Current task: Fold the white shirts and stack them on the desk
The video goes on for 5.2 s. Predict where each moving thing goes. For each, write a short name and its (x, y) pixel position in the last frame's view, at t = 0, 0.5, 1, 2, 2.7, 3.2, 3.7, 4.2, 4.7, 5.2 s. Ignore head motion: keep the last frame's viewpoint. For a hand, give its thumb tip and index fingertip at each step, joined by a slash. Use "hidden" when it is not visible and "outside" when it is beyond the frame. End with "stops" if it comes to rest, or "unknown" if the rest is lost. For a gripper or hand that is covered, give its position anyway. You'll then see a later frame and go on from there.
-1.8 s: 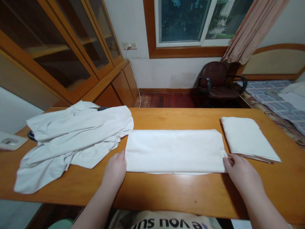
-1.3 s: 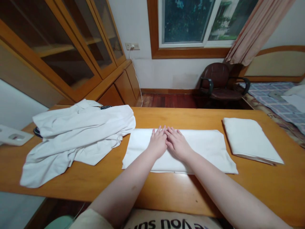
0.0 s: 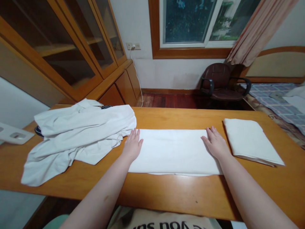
folded white shirt: (178, 151) (178, 151) (178, 151) (178, 151) (178, 151) (177, 153) (191, 149) (188, 148) (190, 151) (180, 153)
left hand: (141, 139)/(138, 130) (135, 137)/(133, 137) (148, 148)/(147, 137) (126, 157)/(124, 148) (130, 159)/(130, 154) (136, 155)/(134, 149) (172, 171)/(178, 163) (186, 176)/(187, 156) (163, 130)/(161, 131) (158, 161)/(151, 165)
right hand: (204, 136)/(208, 128) (197, 149)/(200, 138) (172, 170)/(172, 152) (207, 156)/(215, 146) (210, 154)/(217, 146) (205, 155)/(206, 147) (175, 136)/(164, 142) (177, 140)/(176, 143) (180, 140)/(177, 143) (175, 144)/(181, 148)

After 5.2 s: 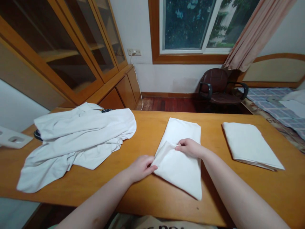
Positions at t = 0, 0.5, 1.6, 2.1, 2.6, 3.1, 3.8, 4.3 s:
left hand: (158, 166)/(151, 169) (156, 163)/(155, 167) (171, 160)/(173, 147) (170, 160)/(171, 146) (171, 157)/(169, 144) (189, 179)/(183, 156) (158, 174)/(163, 153) (160, 177)/(168, 176)
right hand: (175, 149)/(181, 152) (193, 155)/(193, 154) (190, 145)/(191, 146) (168, 167)/(168, 150) (184, 157)/(185, 145) (186, 157)/(185, 146) (185, 159)/(184, 147) (184, 160)/(184, 148)

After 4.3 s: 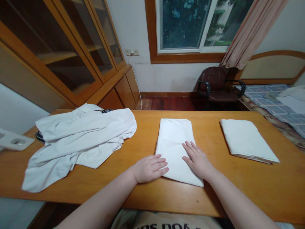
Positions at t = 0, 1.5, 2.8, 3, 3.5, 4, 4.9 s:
folded white shirt: (177, 151) (179, 142) (177, 142) stops
left hand: (161, 173)/(169, 172) (163, 145)/(159, 141) (174, 140)/(174, 129) (173, 140)/(175, 131) (175, 137)/(164, 125) (167, 133)/(163, 125) (165, 142)/(161, 131)
right hand: (184, 157)/(183, 145) (192, 152)/(189, 152) (179, 139)/(180, 131) (172, 137)/(173, 129) (179, 136)/(185, 127) (185, 136)/(193, 129) (184, 138)/(185, 130)

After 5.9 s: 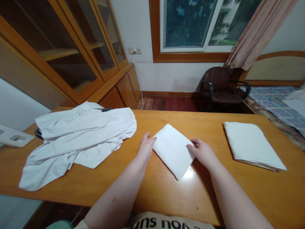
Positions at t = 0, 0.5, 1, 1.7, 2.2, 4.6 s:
folded white shirt: (174, 150) (174, 147) (174, 143) (172, 158) (188, 151) (254, 142)
left hand: (154, 137)/(150, 133) (167, 145)/(167, 137) (163, 148)/(170, 139) (153, 134)/(168, 138) (164, 138)/(169, 138) (165, 140)/(168, 140)
right hand: (188, 145)/(190, 143) (185, 148)/(185, 147) (185, 144)/(179, 145) (184, 156)/(175, 152) (198, 145)/(195, 131) (268, 134)/(274, 139)

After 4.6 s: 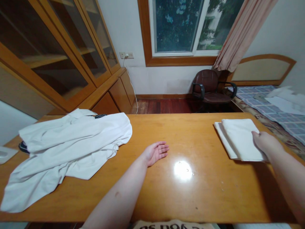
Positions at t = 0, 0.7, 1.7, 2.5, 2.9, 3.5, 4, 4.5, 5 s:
folded white shirt: (244, 139) (256, 134) stops
white collared shirt: (71, 148) (71, 148) (71, 148) (73, 143) (59, 137) (130, 162) (132, 165) (138, 164) (146, 164)
left hand: (161, 143)/(164, 143) (161, 143)/(165, 144) (90, 150)/(79, 142) (53, 156)/(51, 153) (30, 137)/(30, 125) (158, 171)/(167, 166) (139, 173)/(142, 160) (135, 172)/(143, 166) (177, 174)/(182, 160)
right hand: (255, 130)/(260, 135) (226, 131)/(237, 122) (182, 148)/(184, 139) (182, 149)/(184, 140) (182, 149)/(183, 140) (182, 149)/(183, 140) (182, 149)/(183, 139) (180, 150)/(179, 141) (180, 157)/(176, 155)

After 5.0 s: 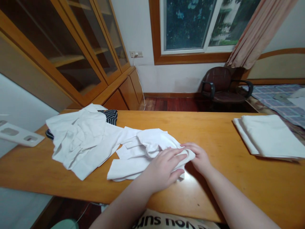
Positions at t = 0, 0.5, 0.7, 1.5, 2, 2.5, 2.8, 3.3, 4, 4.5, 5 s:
white collared shirt: (150, 155) (157, 156) (160, 156) (157, 158) (170, 162) (174, 158) (170, 156) (157, 151) (158, 148) (155, 145) (163, 142)
left hand: (180, 168)/(185, 156) (158, 148)/(157, 137) (157, 146)/(158, 140) (149, 141)/(153, 135) (161, 155)/(164, 142) (152, 150)/(155, 137) (147, 143)/(150, 144) (138, 124)/(138, 122) (162, 140)/(162, 130) (155, 135)/(156, 126) (155, 134)/(156, 126)
right hand: (184, 153)/(180, 151) (190, 142)/(186, 144) (194, 140)/(191, 138) (186, 166)/(176, 154) (201, 150)/(200, 147) (211, 135)/(209, 136) (211, 132)/(210, 136) (195, 129)/(196, 125) (173, 162)/(169, 161) (194, 142)/(191, 142) (223, 141)/(223, 140)

